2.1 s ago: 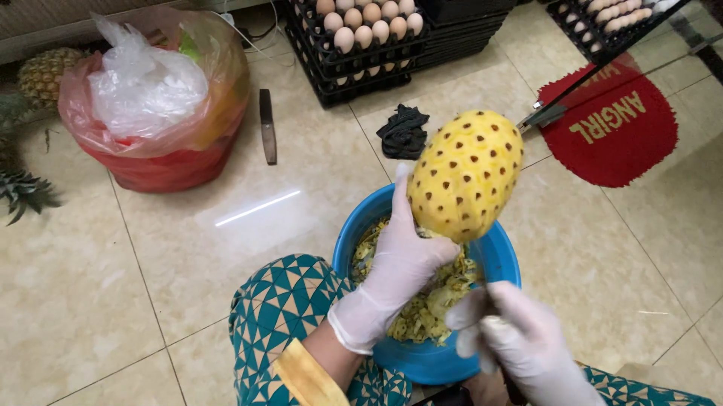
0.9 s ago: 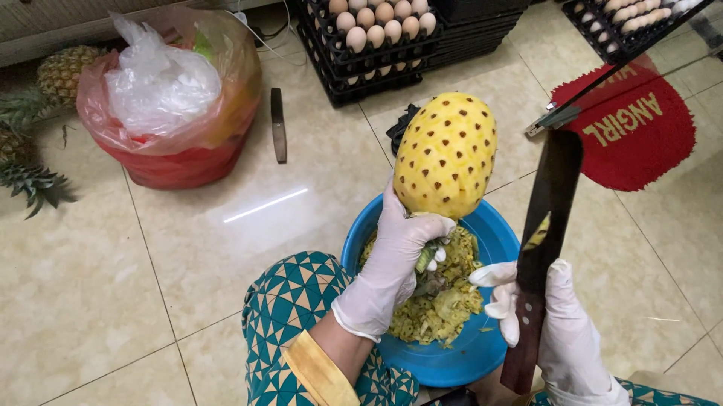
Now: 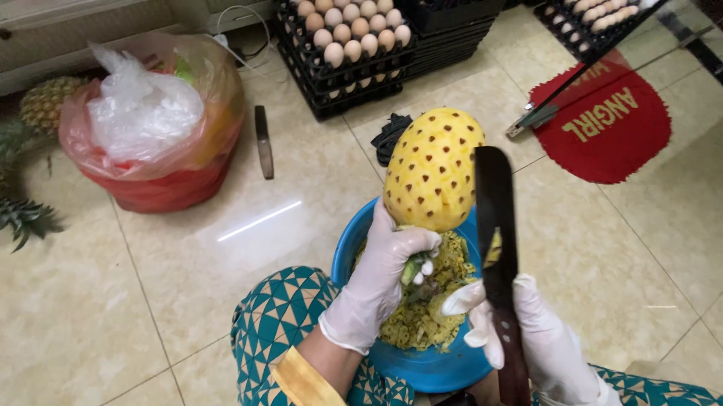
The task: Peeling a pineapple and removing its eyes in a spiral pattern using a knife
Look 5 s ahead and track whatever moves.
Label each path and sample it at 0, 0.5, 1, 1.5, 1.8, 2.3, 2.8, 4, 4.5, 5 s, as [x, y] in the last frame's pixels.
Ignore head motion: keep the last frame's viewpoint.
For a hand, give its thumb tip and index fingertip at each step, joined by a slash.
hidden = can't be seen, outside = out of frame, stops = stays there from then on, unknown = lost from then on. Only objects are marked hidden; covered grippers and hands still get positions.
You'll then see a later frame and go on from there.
peeled yellow pineapple: [433, 170] [448, 178] [449, 179] [459, 186] [462, 188] [467, 189] [464, 181] [479, 183] [469, 191] [472, 194]
large dark knife with wooden handle: [499, 265] [476, 259] [472, 259] [480, 262] [480, 264] [475, 250] [473, 270] [474, 257] [503, 273] [500, 273]
left hand: [437, 240]/[412, 189] [446, 252]/[410, 178] [444, 252]/[400, 178] [449, 258]/[399, 179] [450, 259]/[400, 181] [452, 258]/[397, 175] [453, 259]/[410, 174] [454, 260]/[401, 165] [448, 265]/[419, 181] [446, 269]/[414, 182]
right hand: [526, 277]/[457, 306] [495, 268]/[440, 307] [491, 268]/[440, 305] [496, 270]/[449, 314] [493, 268]/[447, 315] [490, 256]/[451, 295] [486, 306]/[488, 320] [481, 286]/[467, 297] [527, 287]/[465, 334] [524, 285]/[463, 334]

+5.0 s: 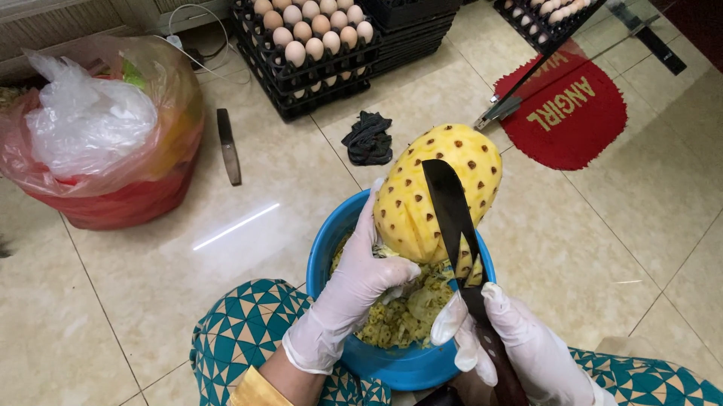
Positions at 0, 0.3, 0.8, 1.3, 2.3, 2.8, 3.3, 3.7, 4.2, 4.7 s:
peeled yellow pineapple: [436, 193] [436, 193] [452, 203] [452, 205] [431, 182] [442, 189] [455, 201] [440, 202] stops
large dark knife with wooden handle: [468, 271] [469, 273] [472, 266] [468, 252] [446, 277] [443, 264] [434, 247] [474, 273] [466, 271] [466, 271]
left hand: [414, 271]/[379, 183] [415, 272]/[376, 180] [419, 280]/[388, 179] [416, 273]/[383, 181] [399, 255]/[359, 175] [404, 268]/[369, 182] [427, 255]/[387, 183] [401, 261]/[376, 185] [403, 261]/[376, 187] [403, 267]/[379, 189]
right hand: [490, 282]/[436, 334] [491, 286]/[439, 332] [493, 277]/[438, 329] [487, 255]/[436, 306] [455, 312]/[461, 324] [450, 296]/[445, 311] [436, 283]/[440, 293] [491, 278]/[442, 330] [485, 280]/[435, 331] [482, 280]/[433, 333]

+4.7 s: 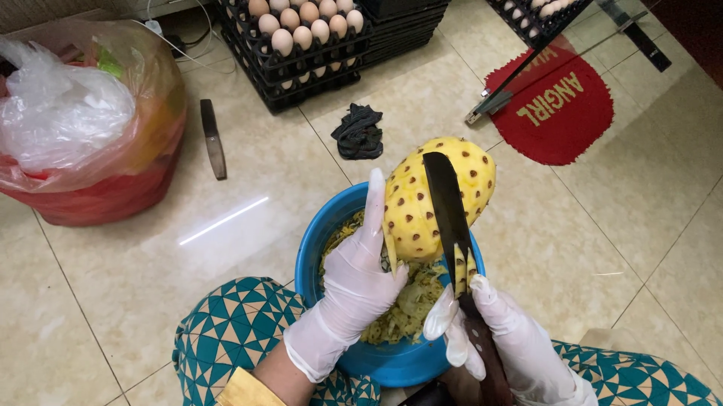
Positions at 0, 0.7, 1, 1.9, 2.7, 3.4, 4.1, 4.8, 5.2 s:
peeled yellow pineapple: [436, 197] [438, 193] [446, 200] [400, 175] [401, 175] [412, 184] [411, 184] [423, 187] [417, 178]
large dark knife with wooden handle: [461, 266] [457, 256] [459, 253] [409, 273] [407, 259] [405, 256] [433, 264] [433, 262] [416, 274]
left hand: [397, 261]/[372, 182] [393, 260]/[372, 178] [400, 266]/[380, 184] [385, 233]/[335, 170] [391, 231]/[336, 169] [395, 241]/[353, 173] [394, 248]/[350, 172] [402, 254]/[360, 171] [396, 248]/[354, 168]
right hand: [477, 275]/[427, 328] [473, 264]/[425, 320] [475, 256]/[425, 314] [417, 307]/[423, 317] [413, 292]/[415, 306] [413, 286]/[407, 302] [449, 270]/[407, 325] [445, 268]/[408, 323] [425, 300]/[408, 323]

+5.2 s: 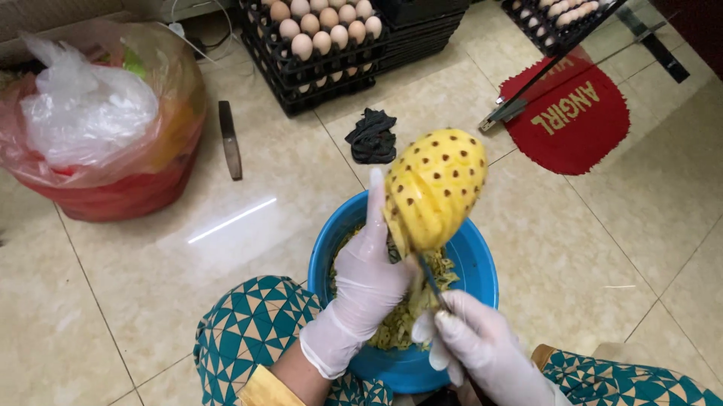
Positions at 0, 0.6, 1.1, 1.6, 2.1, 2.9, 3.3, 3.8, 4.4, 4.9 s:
peeled yellow pineapple: [435, 188] [425, 178] [432, 182] [435, 178] [428, 166] [423, 156] [420, 159] [420, 156] [414, 169] [415, 169]
large dark knife with wooden handle: [432, 284] [457, 305] [448, 312] [469, 292] [475, 311] [483, 316] [459, 316] [480, 307] [434, 262] [434, 261]
left hand: [412, 258]/[372, 177] [392, 261]/[363, 176] [389, 267]/[371, 178] [385, 254]/[376, 178] [382, 257]/[362, 170] [374, 252]/[350, 171] [377, 253]/[348, 169] [376, 254]/[348, 170] [376, 259]/[339, 178] [373, 256]/[346, 179]
right hand: [441, 312]/[422, 333] [475, 342]/[446, 386] [467, 343]/[435, 389] [490, 318]/[435, 368] [492, 349]/[458, 370] [506, 346]/[460, 397] [481, 345]/[441, 398] [496, 335]/[462, 378] [444, 300]/[439, 315] [447, 299]/[432, 317]

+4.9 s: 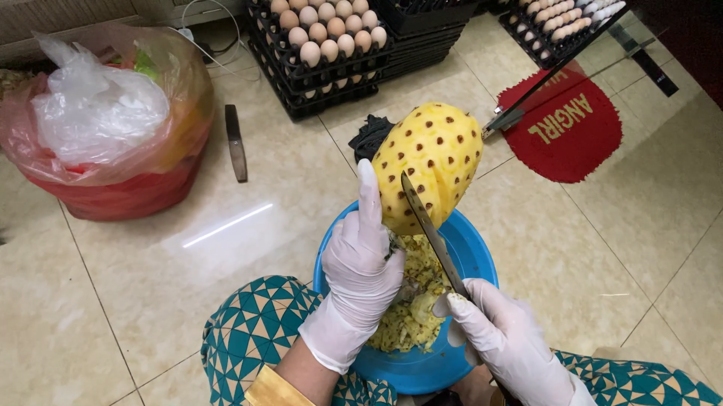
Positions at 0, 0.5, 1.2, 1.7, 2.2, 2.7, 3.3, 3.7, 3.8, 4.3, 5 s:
peeled yellow pineapple: [427, 167] [430, 168] [445, 182] [444, 183] [448, 183] [460, 195] [426, 173] [423, 173] [424, 172] [432, 174] [442, 183]
large dark knife with wooden handle: [443, 257] [443, 259] [453, 244] [469, 250] [470, 250] [466, 236] [425, 259] [421, 256] [422, 255] [425, 250] [426, 251]
left hand: [384, 252]/[362, 175] [387, 253]/[369, 178] [426, 244]/[389, 176] [401, 259]/[382, 179] [401, 262]/[387, 182] [412, 273]/[402, 191] [399, 224]/[368, 171] [399, 226]/[366, 170] [396, 229]/[366, 171] [402, 242]/[377, 177] [411, 242]/[384, 175]
right hand: [456, 293]/[440, 312] [452, 296]/[437, 324] [468, 277]/[437, 308] [488, 255]/[437, 311] [488, 257]/[440, 312] [483, 236]/[436, 294] [429, 289]/[427, 307] [426, 286]/[424, 309] [426, 285]/[424, 308] [423, 269]/[422, 298] [422, 266]/[417, 292]

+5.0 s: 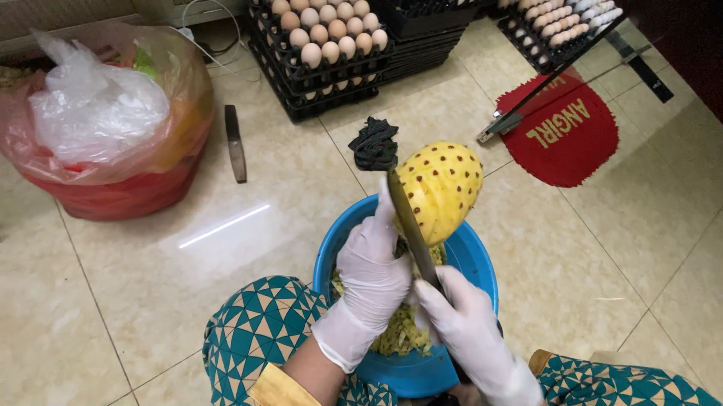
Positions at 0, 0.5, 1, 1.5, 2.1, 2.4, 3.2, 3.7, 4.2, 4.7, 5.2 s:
peeled yellow pineapple: [439, 191] [431, 188] [430, 190] [444, 194] [413, 180] [416, 182] [447, 190] [513, 239] [547, 247] [586, 267] [584, 258]
large dark knife with wooden handle: [424, 259] [446, 264] [447, 265] [449, 253] [493, 274] [460, 299] [567, 319] [556, 184] [590, 235] [645, 248] [636, 251]
green pineapple crown stub: hidden hidden hidden hidden [395, 236] [400, 230] [430, 236] [493, 283] [592, 339] stops
left hand: [408, 250]/[381, 182] [404, 255]/[379, 181] [404, 257]/[381, 182] [410, 265]/[396, 188] [386, 239]/[370, 172] [384, 241]/[370, 174] [413, 243]/[402, 179] [480, 297]/[449, 188] [465, 219]/[435, 227] [415, 281]/[405, 247] [554, 333]/[539, 178]
right hand: [419, 275]/[414, 301] [461, 264]/[418, 320] [462, 268]/[422, 321] [459, 253]/[419, 307] [490, 276]/[482, 268] [475, 326]/[468, 298] [589, 358]/[571, 324] [534, 241]/[473, 228] [574, 248]/[511, 228] [605, 263]/[545, 240] [624, 268]/[564, 242]

